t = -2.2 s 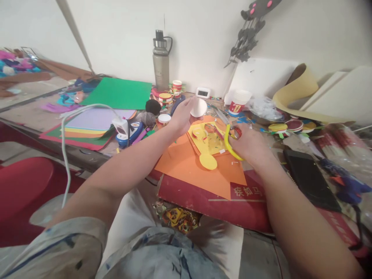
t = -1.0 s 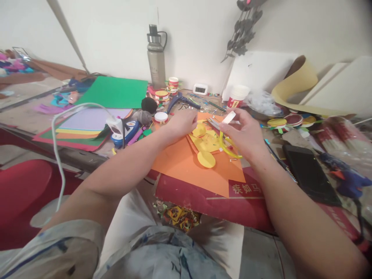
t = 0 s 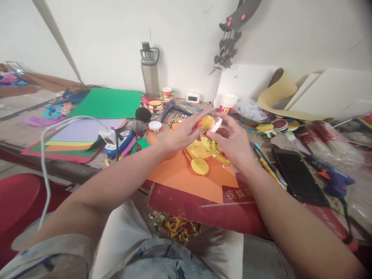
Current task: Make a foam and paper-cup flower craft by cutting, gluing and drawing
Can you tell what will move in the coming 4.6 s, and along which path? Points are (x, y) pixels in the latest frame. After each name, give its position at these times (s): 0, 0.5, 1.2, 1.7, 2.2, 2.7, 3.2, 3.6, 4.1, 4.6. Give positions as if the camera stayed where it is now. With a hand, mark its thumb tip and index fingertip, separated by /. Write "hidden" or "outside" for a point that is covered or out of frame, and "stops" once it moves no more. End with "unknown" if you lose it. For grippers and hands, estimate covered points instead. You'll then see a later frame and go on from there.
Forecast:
white paper cup base: (216, 125) (219, 121) (216, 124) (212, 125) (212, 127) (209, 125) (202, 118) (208, 124) (210, 128) (210, 128)
left hand: (209, 131)/(214, 116) (200, 126)/(202, 112) (214, 135)/(217, 116) (209, 138)/(210, 116) (212, 138)/(214, 119) (214, 131)/(211, 118) (204, 118)/(204, 110) (210, 123)/(205, 120) (213, 127)/(204, 124) (217, 132)/(201, 126)
right hand: (205, 133)/(211, 113) (211, 127)/(217, 112) (207, 133)/(217, 116) (206, 134)/(214, 118) (210, 135)/(215, 120) (211, 135)/(212, 118) (205, 131)/(215, 119) (210, 131)/(214, 125) (216, 128)/(224, 121) (216, 129)/(219, 125)

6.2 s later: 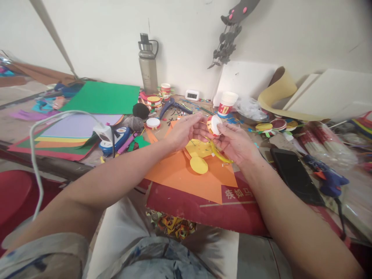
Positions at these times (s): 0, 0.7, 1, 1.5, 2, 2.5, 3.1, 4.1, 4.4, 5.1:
white paper cup base: (216, 125) (211, 130) (211, 130) (211, 130) (202, 119) (201, 123) (195, 112) (199, 113) (199, 114) (198, 116)
red cup ring with yellow foam top: (212, 126) (211, 125) (211, 124) (211, 126) (202, 113) (201, 118) (193, 107) (198, 108) (198, 109) (198, 111)
scissors with yellow and red handles: (217, 149) (217, 149) (217, 149) (217, 149) (217, 149) (217, 149) (213, 143) (195, 144) stops
left hand: (207, 107)/(208, 123) (217, 130)/(209, 129) (215, 129)/(210, 129) (216, 131)/(210, 130) (207, 114)/(205, 113) (207, 120)/(204, 120) (198, 106)/(197, 105) (203, 111)/(205, 103) (201, 111)/(203, 106) (201, 113)/(204, 109)
right hand: (213, 122)/(215, 126) (212, 127)/(215, 126) (211, 125)/(215, 127) (212, 127)/(218, 127) (236, 116)/(242, 110) (241, 132)/(242, 129) (220, 143)/(222, 141) (215, 133)/(214, 132) (219, 137)/(217, 140) (225, 131)/(220, 121)

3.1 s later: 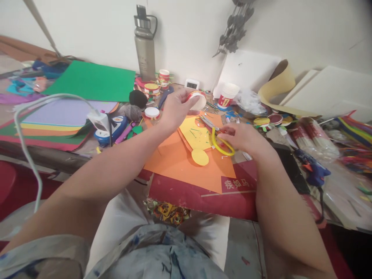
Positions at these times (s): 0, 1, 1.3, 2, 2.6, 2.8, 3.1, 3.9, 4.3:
white paper cup base: (198, 102) (203, 103) (202, 106) (201, 108) (206, 114) (207, 117) (207, 118) stops
red cup ring with yellow foam top: (196, 97) (202, 98) (201, 100) (200, 102) (205, 110) (206, 112) (207, 114) (206, 117) (206, 118)
scissors with yellow and red handles: (219, 136) (201, 135) stops
red pen with translucent barrel: hidden hidden hidden (235, 122) (249, 123) (260, 125) (254, 125) (248, 124) (247, 125)
left hand: (202, 96)/(200, 95) (207, 101)/(209, 93) (205, 102)/(206, 97) (204, 104)/(207, 100) (212, 113)/(214, 110) (214, 116)/(216, 113) (215, 118)/(219, 114) (212, 121)/(219, 117) (212, 122)/(219, 117)
right hand: (220, 135)/(222, 134) (215, 126)/(214, 125) (218, 130)/(216, 133) (225, 124)/(221, 114) unknown

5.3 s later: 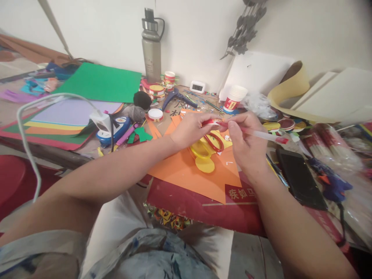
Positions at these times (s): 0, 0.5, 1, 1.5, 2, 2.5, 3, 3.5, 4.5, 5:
white paper cup base: (214, 126) (213, 126) (213, 127) (212, 124) (212, 123) (217, 125) (218, 123) (220, 125) (221, 139) (209, 110)
red cup ring with yellow foam top: (213, 122) (212, 123) (212, 124) (210, 120) (211, 117) (216, 120) (217, 119) (215, 119) (230, 145) (202, 137)
red pen with translucent barrel: (254, 133) (253, 133) (252, 134) (269, 127) hidden hidden hidden hidden hidden (246, 132)
left hand: (213, 125)/(223, 122) (213, 125)/(224, 121) (213, 126)/(223, 123) (217, 125)/(220, 121) (216, 123)/(214, 122) (222, 121)/(223, 123) (222, 115)/(223, 122) (220, 108)/(218, 121) (225, 115)/(223, 141) (207, 87)/(212, 111)
right hand: (230, 121)/(225, 126) (229, 121)/(225, 126) (226, 122)/(222, 127) (248, 114)/(236, 116) (226, 123)/(222, 120) (223, 123)/(218, 118) (228, 122)/(221, 110) (229, 121)/(229, 121) (220, 127)/(219, 127) (209, 137)/(206, 138)

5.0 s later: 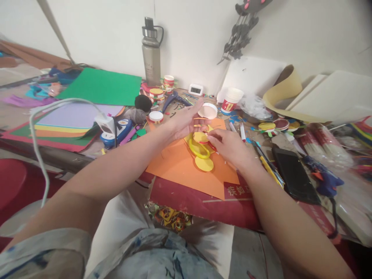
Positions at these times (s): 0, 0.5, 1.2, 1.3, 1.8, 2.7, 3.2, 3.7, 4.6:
white paper cup base: (208, 112) (210, 116) (196, 89) (191, 80) (192, 83) (198, 90) (199, 89) (198, 90) (195, 87)
red cup ring with yellow foam top: (201, 137) (194, 137) (184, 137) stops
scissors with yellow and red handles: (200, 145) (200, 143) (210, 132) (213, 129) (226, 125) (219, 130) (219, 131) (219, 131) (222, 130)
left hand: (204, 90)/(210, 112) (210, 97)/(211, 115) (188, 83)/(195, 88) (181, 74)/(191, 78) (183, 75)/(190, 74) (189, 85)/(194, 81) (190, 86)/(194, 83) (191, 86)/(191, 91) (185, 83)/(189, 82)
right hand: (208, 137)/(205, 138) (200, 147)/(203, 140) (216, 141)/(215, 128) (218, 139)/(215, 126) (212, 128)/(214, 128) (208, 131)/(205, 134) (205, 133)/(205, 133) (205, 132)/(204, 133) (206, 133)/(209, 134)

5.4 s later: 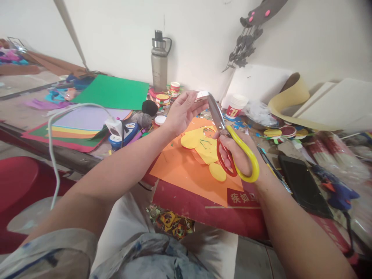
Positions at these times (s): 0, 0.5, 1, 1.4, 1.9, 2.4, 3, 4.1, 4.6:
white paper cup base: (202, 96) (202, 96) (201, 96) (192, 101) (192, 104) (196, 106) (197, 107) (200, 112) (209, 127)
scissors with yellow and red handles: (229, 137) (229, 137) (226, 137) (227, 135) (221, 133) (223, 133) (223, 133) (225, 139) (219, 145)
left hand: (191, 91)/(193, 85) (193, 93)/(196, 89) (192, 91)/(195, 91) (189, 78)/(194, 96) (188, 82)/(195, 102) (201, 87)/(201, 102) (200, 87)/(200, 106) (210, 96)/(205, 112) (214, 125)/(209, 130)
right hand: (214, 136)/(214, 139) (213, 137)/(214, 138) (211, 136)/(212, 139) (220, 137)/(219, 132) (223, 140)/(222, 130) (226, 139)/(222, 128) (228, 138)/(224, 127) (225, 141)/(226, 136) (222, 131)/(221, 132)

